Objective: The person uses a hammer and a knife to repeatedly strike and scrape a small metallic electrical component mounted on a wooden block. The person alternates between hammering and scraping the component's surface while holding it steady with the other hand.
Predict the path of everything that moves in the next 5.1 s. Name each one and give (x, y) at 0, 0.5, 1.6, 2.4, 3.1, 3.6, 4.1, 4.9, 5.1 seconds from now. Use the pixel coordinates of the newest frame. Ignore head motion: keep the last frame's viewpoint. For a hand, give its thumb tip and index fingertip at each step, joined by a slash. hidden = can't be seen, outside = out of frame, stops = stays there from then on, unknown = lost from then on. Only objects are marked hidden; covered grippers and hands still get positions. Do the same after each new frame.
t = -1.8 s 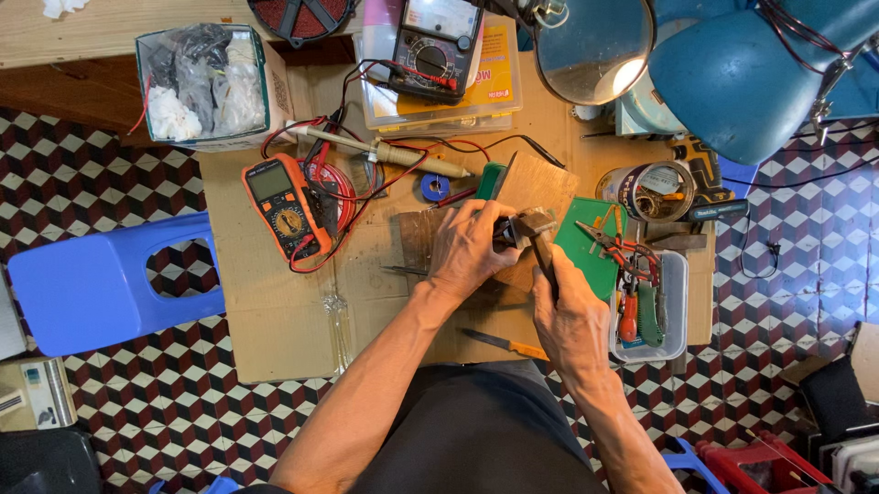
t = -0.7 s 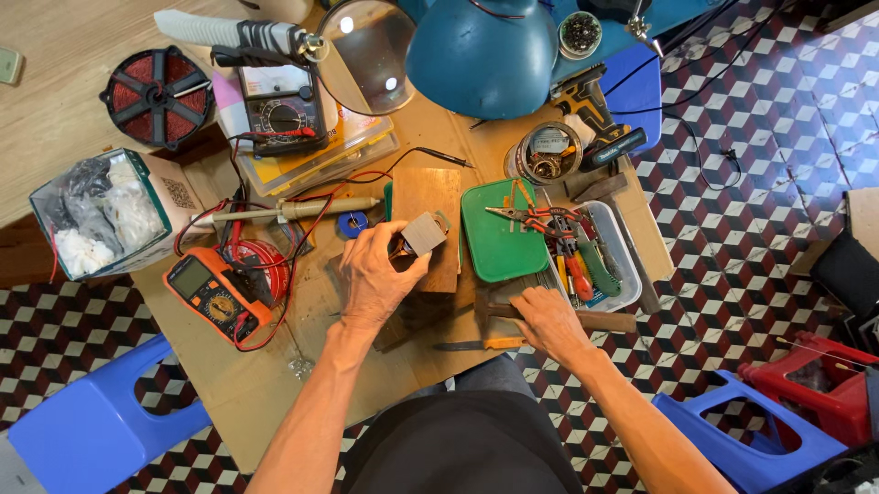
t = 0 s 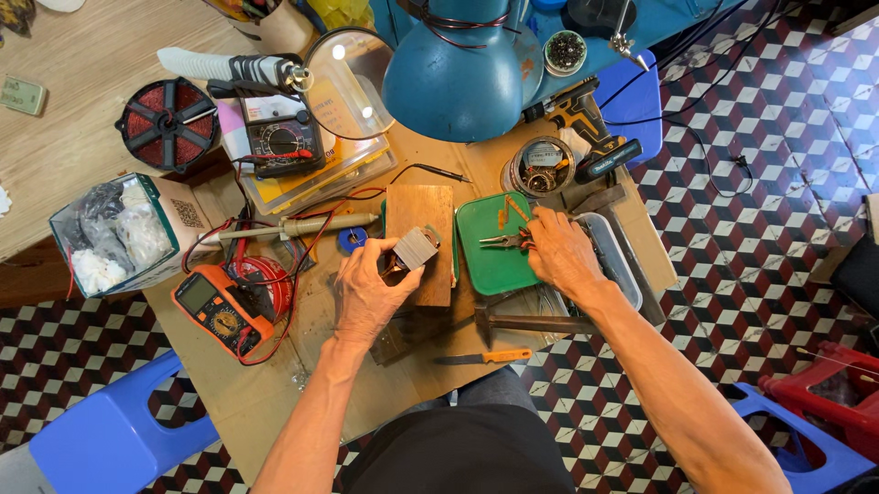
orange-handled knife: (483, 358) (483, 358) hidden (468, 242) (485, 261) (468, 282) (469, 284) (461, 284) (459, 284)
red-handled pliers: (519, 242) (567, 246) (577, 261) stops
left hand: (418, 271)/(394, 247) (412, 273)/(381, 239) (357, 320)/(334, 300) (420, 284)/(393, 250) (416, 269)/(397, 236) stops
right hand: (538, 251)/(536, 233) (571, 255)/(573, 233) (473, 375)/(467, 368) (456, 253)/(445, 251) (468, 275)/(462, 255) (453, 290)/(446, 268) (452, 293)/(446, 269) (447, 297)/(440, 273) (448, 298)/(439, 272)

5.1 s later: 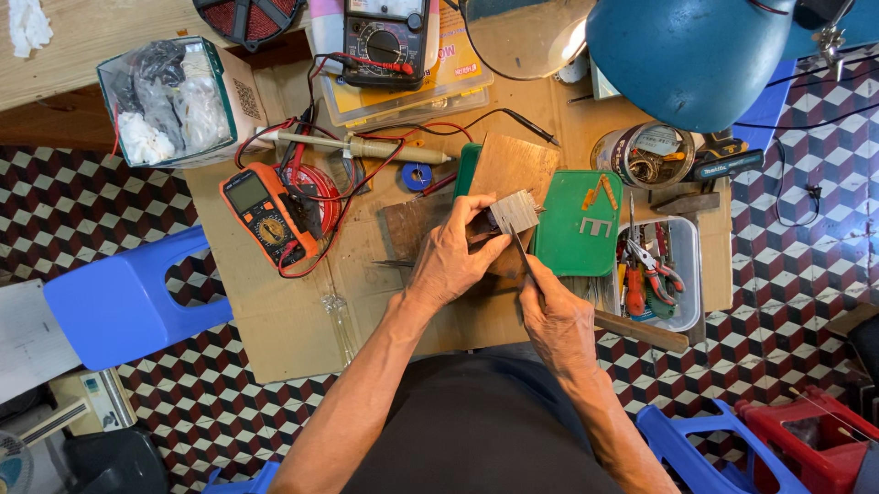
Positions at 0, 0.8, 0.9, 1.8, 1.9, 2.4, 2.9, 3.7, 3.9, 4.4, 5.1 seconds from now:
small metal transformer: (512, 214) (512, 213) (512, 214) (510, 212) (510, 214) (512, 219) (517, 218) (515, 209) (509, 209) (508, 197) (510, 195)
orange-handled knife: (525, 259) (523, 256) (523, 256) (521, 254) (521, 255) (519, 257) (524, 259) (528, 250) (523, 238) (512, 219) (519, 223)
left hand: (506, 240)/(488, 200) (505, 240)/(488, 202) (505, 240)/(488, 202) (524, 245)/(487, 201) (522, 244)/(487, 202) (508, 252)/(495, 202) (504, 239)/(495, 201) (512, 234)/(495, 193) (501, 223)/(487, 193) (474, 182)/(472, 174) (494, 182)/(486, 181)
right hand: (527, 282)/(526, 252) (527, 281)/(526, 252) (527, 281)/(525, 253) (522, 280)/(526, 253) (521, 278)/(525, 255) (523, 280)/(525, 256) (527, 279)/(527, 261) (538, 272)/(538, 258) (535, 259)/(535, 251) (527, 253)/(519, 218) (525, 241)/(529, 244)

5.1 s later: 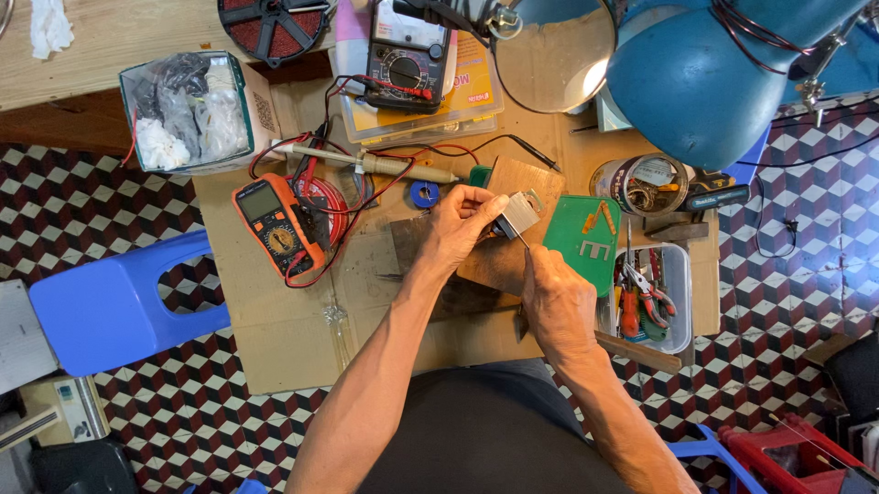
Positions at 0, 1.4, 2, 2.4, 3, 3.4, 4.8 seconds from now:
small metal transformer: (515, 215) (514, 224) (516, 223) (511, 214) (520, 225) (515, 229) (525, 245)
orange-handled knife: (525, 243) (519, 246) (516, 237) (525, 252) (536, 247) (533, 253) (535, 280)
left hand: (501, 203)/(491, 201) (515, 242)/(488, 205) (510, 246)/(491, 198) (506, 234)/(485, 192) (513, 247)/(498, 206) (514, 251)/(497, 211) (523, 270)/(513, 228)
right hand: (530, 260)/(534, 263) (523, 267)/(524, 246) (523, 273)/(523, 226) (535, 285)/(531, 246) (541, 267)/(538, 244) (535, 265)/(535, 237) (540, 295)/(537, 266)

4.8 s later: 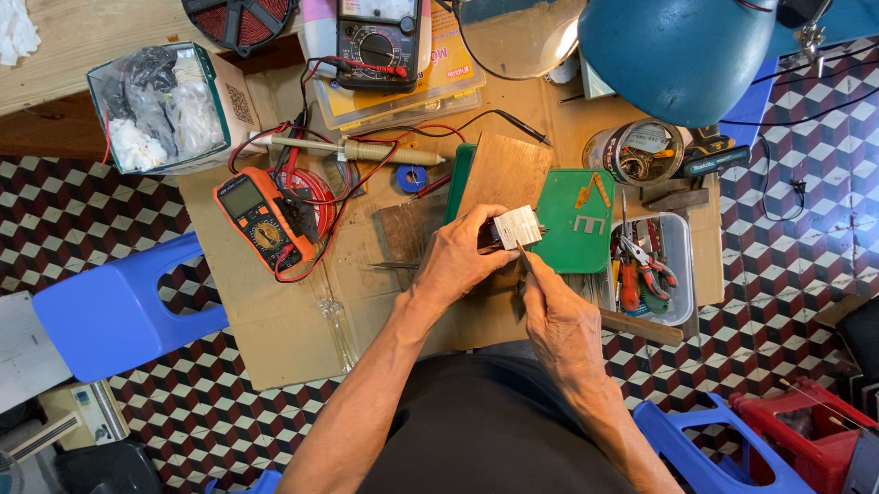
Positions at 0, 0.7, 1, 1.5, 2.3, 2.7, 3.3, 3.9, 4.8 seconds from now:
small metal transformer: (515, 228) (515, 226) (515, 226) (513, 225) (512, 224) (510, 222) (505, 219) (504, 217) (509, 201)
orange-handled knife: (526, 263) (524, 266) (523, 265) (521, 264) (518, 261) (514, 252) (507, 241) (542, 242) (547, 230)
left hand: (514, 254)/(502, 211) (514, 253)/(501, 209) (514, 252)/(500, 208) (514, 251)/(500, 208) (511, 253)/(500, 210) (509, 250)/(498, 209) (503, 245)/(493, 204) (504, 237)/(491, 193) (497, 229)/(484, 190)
right hand: (532, 279)/(527, 250) (529, 282)/(527, 254) (529, 281)/(525, 255) (527, 281)/(525, 255) (520, 284)/(522, 260) (516, 274)/(518, 252) (510, 256)/(513, 257) (541, 260)/(539, 238) (540, 248)/(531, 239)

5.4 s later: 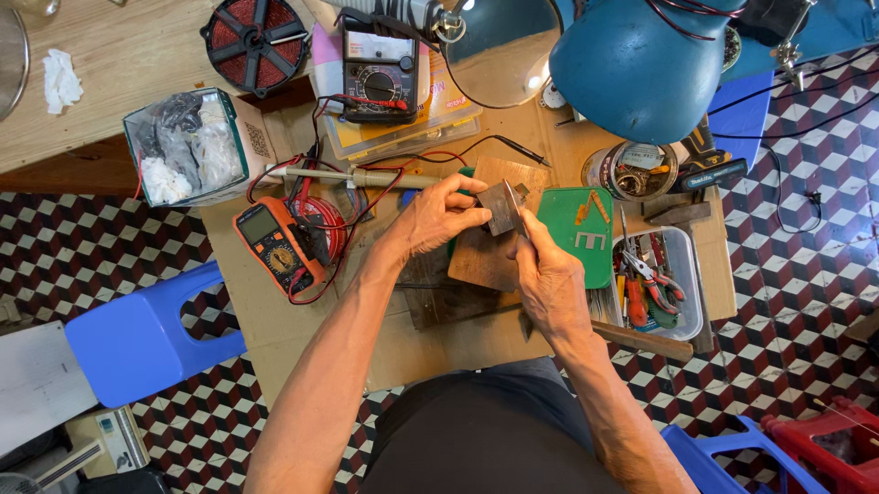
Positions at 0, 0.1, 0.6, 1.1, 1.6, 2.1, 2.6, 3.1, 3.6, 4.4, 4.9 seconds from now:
orange-handled knife: (521, 220) (520, 219) (522, 224) (512, 223) (516, 224) (536, 225) (524, 223) (508, 222) (504, 225) (504, 240) (509, 256)
left hand: (486, 218)/(482, 188) (485, 213)/(482, 191) (484, 210)/(482, 191) (484, 211)/(481, 190) (484, 211)/(481, 190) (482, 207)/(480, 191) (482, 208)/(480, 191) (481, 211)/(476, 193) (482, 213)/(475, 192) (485, 224)/(479, 198) (495, 247)/(484, 211)
right hand: (524, 240)/(520, 206) (523, 241)/(518, 205) (521, 239)/(518, 206) (516, 238)/(508, 223) (518, 235)/(510, 225) (539, 237)/(523, 239) (528, 236)/(518, 229) (513, 235)/(510, 223) (510, 237)/(507, 226) (513, 256)/(509, 238) (514, 275)/(515, 258)

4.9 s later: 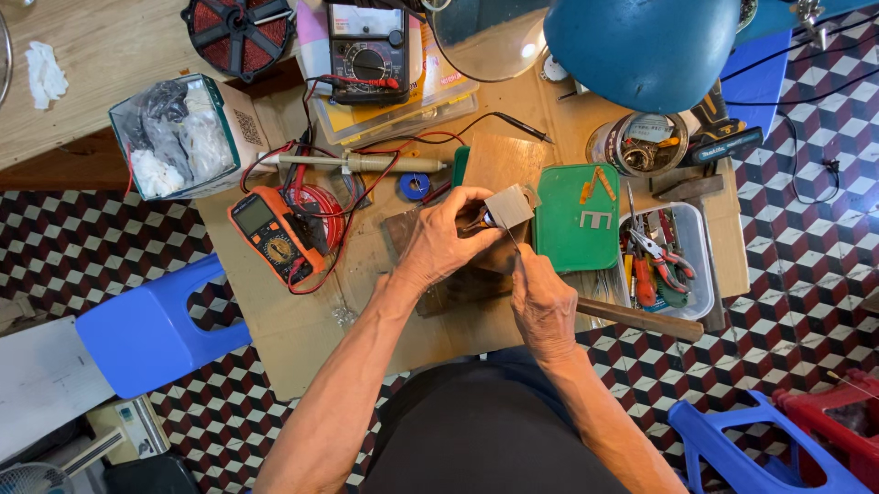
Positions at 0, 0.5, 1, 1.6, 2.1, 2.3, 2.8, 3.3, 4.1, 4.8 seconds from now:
left hand: (499, 235)/(487, 196) (502, 235)/(489, 195) (502, 235)/(490, 198) (503, 235)/(490, 199) (504, 235)/(490, 198) (503, 235)/(490, 198) (505, 236)/(491, 199) (505, 237)/(493, 198) (509, 220)/(494, 203) (498, 235)/(489, 203)

